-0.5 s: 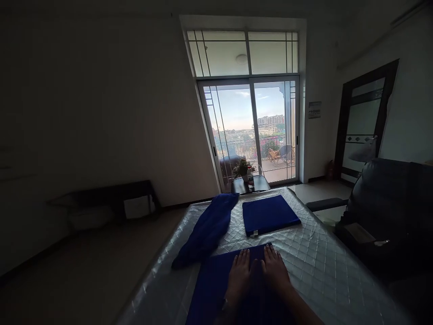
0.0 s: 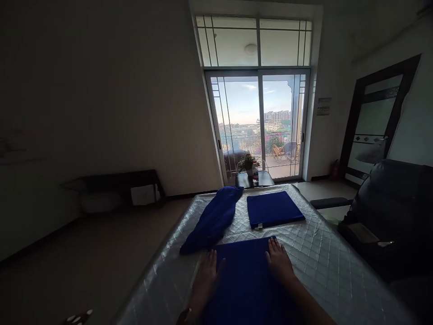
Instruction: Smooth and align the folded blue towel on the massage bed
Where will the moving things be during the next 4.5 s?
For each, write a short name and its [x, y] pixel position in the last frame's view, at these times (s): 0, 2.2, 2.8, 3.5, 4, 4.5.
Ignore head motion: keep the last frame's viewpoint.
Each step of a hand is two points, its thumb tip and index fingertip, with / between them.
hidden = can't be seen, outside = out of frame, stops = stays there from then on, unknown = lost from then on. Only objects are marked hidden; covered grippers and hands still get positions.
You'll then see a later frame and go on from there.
left hand: [220, 263]/[216, 252] [231, 272]/[227, 257] [228, 273]/[223, 258] [228, 274]/[224, 258] [228, 274]/[224, 259] [231, 273]/[229, 259]
right hand: [267, 253]/[269, 241] [270, 265]/[271, 250] [269, 265]/[269, 251] [269, 266]/[269, 251] [274, 295]/[274, 275] [275, 296]/[275, 276]

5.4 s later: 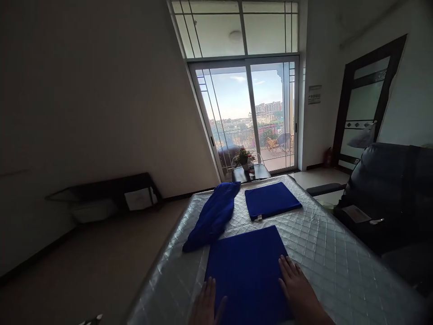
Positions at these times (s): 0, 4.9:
left hand: [217, 300]/[217, 281] [215, 281]/[214, 268]
right hand: [280, 279]/[276, 261] [268, 246]/[269, 234]

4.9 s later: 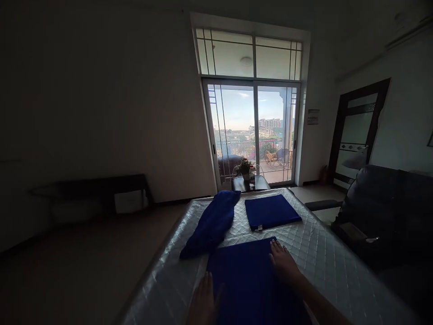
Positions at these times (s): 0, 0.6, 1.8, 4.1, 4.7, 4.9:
left hand: [215, 290]/[214, 276] [220, 281]/[214, 267] [229, 262]/[219, 253] [228, 255]/[223, 247] [226, 256]/[218, 248] [226, 256]/[218, 248]
right hand: [271, 256]/[271, 244] [271, 256]/[271, 245] [270, 256]/[271, 245] [270, 247]/[269, 236] stops

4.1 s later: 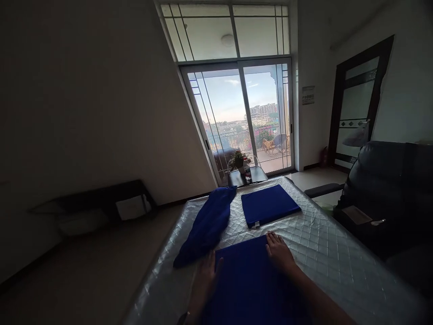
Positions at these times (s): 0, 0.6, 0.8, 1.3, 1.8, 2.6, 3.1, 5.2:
left hand: [222, 261]/[218, 251] [220, 262]/[212, 252] [219, 262]/[212, 253] [220, 261]/[213, 252] [233, 254]/[225, 248] [242, 259]/[238, 248] [222, 267]/[215, 257] [262, 252]/[261, 241]
right hand: [267, 246]/[266, 234] [266, 246]/[265, 234] [266, 248]/[265, 235] [267, 254]/[266, 241] [269, 255]/[267, 241] [269, 254]/[268, 241] [269, 255]/[268, 242] [270, 249]/[267, 237]

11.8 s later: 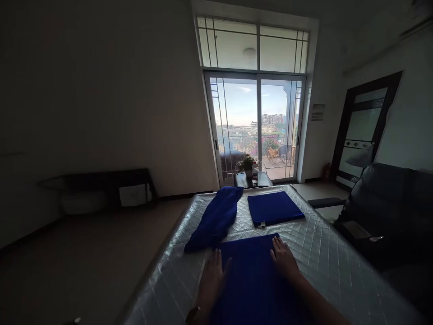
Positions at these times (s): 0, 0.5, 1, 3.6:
left hand: [229, 261]/[221, 252] [229, 260]/[220, 251] [246, 263]/[249, 250] unknown
right hand: [272, 250]/[273, 239] [275, 270]/[276, 255] [278, 279]/[278, 262] [292, 313]/[284, 292]

